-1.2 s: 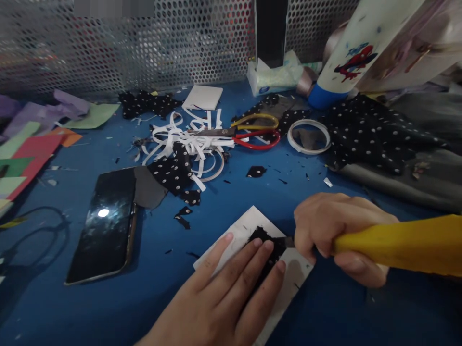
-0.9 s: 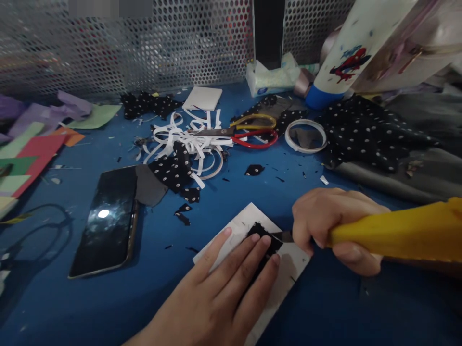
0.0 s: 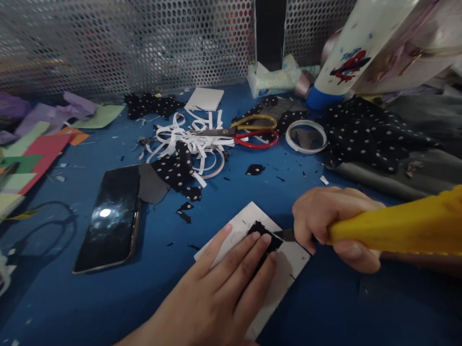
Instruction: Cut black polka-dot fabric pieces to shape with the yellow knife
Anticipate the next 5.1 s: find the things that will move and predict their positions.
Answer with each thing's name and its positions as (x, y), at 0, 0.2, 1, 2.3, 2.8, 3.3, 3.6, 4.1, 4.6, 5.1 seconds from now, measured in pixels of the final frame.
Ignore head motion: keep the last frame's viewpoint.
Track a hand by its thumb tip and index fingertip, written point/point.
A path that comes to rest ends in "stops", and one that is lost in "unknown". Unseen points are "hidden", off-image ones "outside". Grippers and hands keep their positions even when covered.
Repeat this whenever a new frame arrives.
yellow utility knife: (388, 228) (387, 227) (390, 228) (393, 240) (393, 235) (390, 227) (388, 229) (387, 223) (383, 225) (387, 224)
right hand: (338, 262)/(325, 245) (336, 260)/(325, 245) (340, 260)/(325, 245) (352, 274)/(333, 258) (352, 276)/(328, 256) (352, 265)/(328, 250) (349, 269)/(329, 252) (343, 262)/(326, 248) (343, 261)/(324, 247) (341, 266)/(325, 248)

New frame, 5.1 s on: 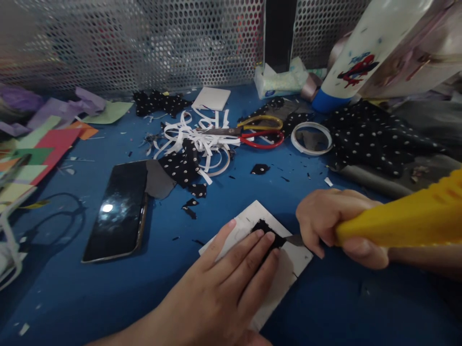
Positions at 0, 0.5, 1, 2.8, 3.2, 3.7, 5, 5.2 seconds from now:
yellow utility knife: (393, 222) (395, 225) (392, 223) (389, 216) (391, 211) hidden (383, 210) (378, 208)
right hand: (347, 261)/(329, 245) (353, 261)/(331, 246) (353, 259)/(332, 245) (356, 249)/(329, 243) (349, 243)/(328, 243) unknown

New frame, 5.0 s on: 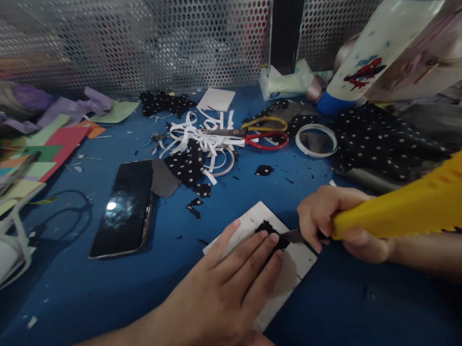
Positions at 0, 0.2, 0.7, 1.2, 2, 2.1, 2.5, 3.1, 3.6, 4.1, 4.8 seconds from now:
yellow utility knife: (391, 213) (386, 211) (386, 211) (384, 208) (380, 208) (377, 208) (380, 194) hidden hidden hidden hidden
scissors with red and yellow handles: (245, 134) (245, 134) (245, 134) (245, 134) (245, 134) (245, 134) (245, 134) (245, 134) (245, 134) (245, 134) (252, 141)
left hand: outside/(280, 260) outside/(280, 260) outside/(280, 260) outside/(280, 260) outside/(279, 260) outside/(279, 260) (281, 343)/(287, 274) (247, 297)/(270, 285) (201, 192)/(199, 186) (207, 196)/(204, 196) (205, 171)/(208, 156)
right hand: (337, 240)/(324, 233) (334, 240)/(325, 231) (326, 240)/(322, 232) (327, 239)/(322, 231) (315, 229)/(312, 224) (311, 228)/(308, 223) (325, 209)/(319, 212) (326, 218)/(294, 219) (347, 237)/(350, 225) (355, 212)/(363, 200) (258, 143)/(255, 134)

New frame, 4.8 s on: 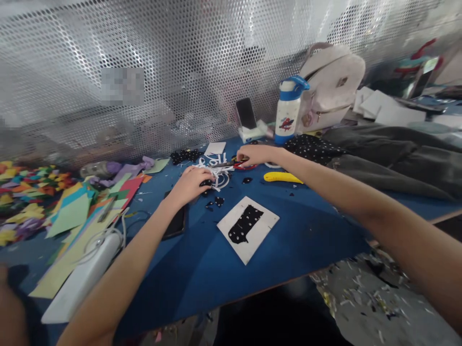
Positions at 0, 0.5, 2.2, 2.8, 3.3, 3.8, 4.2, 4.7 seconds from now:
scissors with red and yellow handles: (234, 164) (234, 164) (234, 134) (215, 141) (215, 143) (218, 141) (218, 141) (214, 137)
black polka-dot fabric scrap: (207, 184) (202, 186) hidden (200, 160) (199, 161) (202, 161) (202, 162) (210, 167)
left hand: (213, 186)/(214, 177) (204, 176)/(200, 173) unknown
right hand: (241, 166)/(239, 162) (239, 164)/(238, 161) (239, 140)/(236, 125) (210, 156)/(213, 157) (211, 157)/(210, 156) (212, 154)/(211, 152) (212, 151)/(211, 152) (205, 145)/(205, 146)

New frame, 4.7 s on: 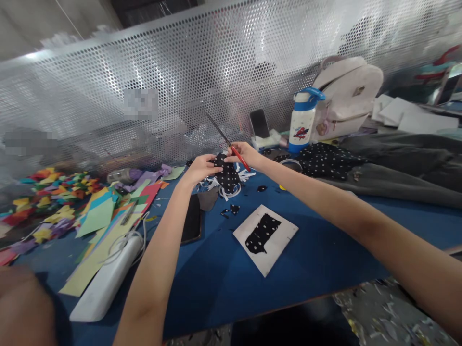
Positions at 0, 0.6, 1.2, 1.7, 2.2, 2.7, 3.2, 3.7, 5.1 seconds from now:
scissors with red and yellow handles: (231, 146) (232, 145) (251, 154) (242, 163) stops
black polka-dot fabric scrap: (227, 174) (222, 169) (211, 174) stops
left hand: (221, 162)/(221, 161) (214, 158)/(214, 157) (206, 158)/(206, 157) (209, 159)/(208, 159) (209, 159)/(208, 159) (209, 161)/(207, 161) (208, 162)/(205, 162) (211, 164)/(209, 163) (211, 162)/(209, 160)
right hand: (222, 153)/(222, 154) (222, 156)/(228, 158) (248, 166)/(259, 158) (243, 175)/(250, 167) (241, 176)/(249, 168) (239, 173)/(249, 169) (239, 171)/(248, 165) stops

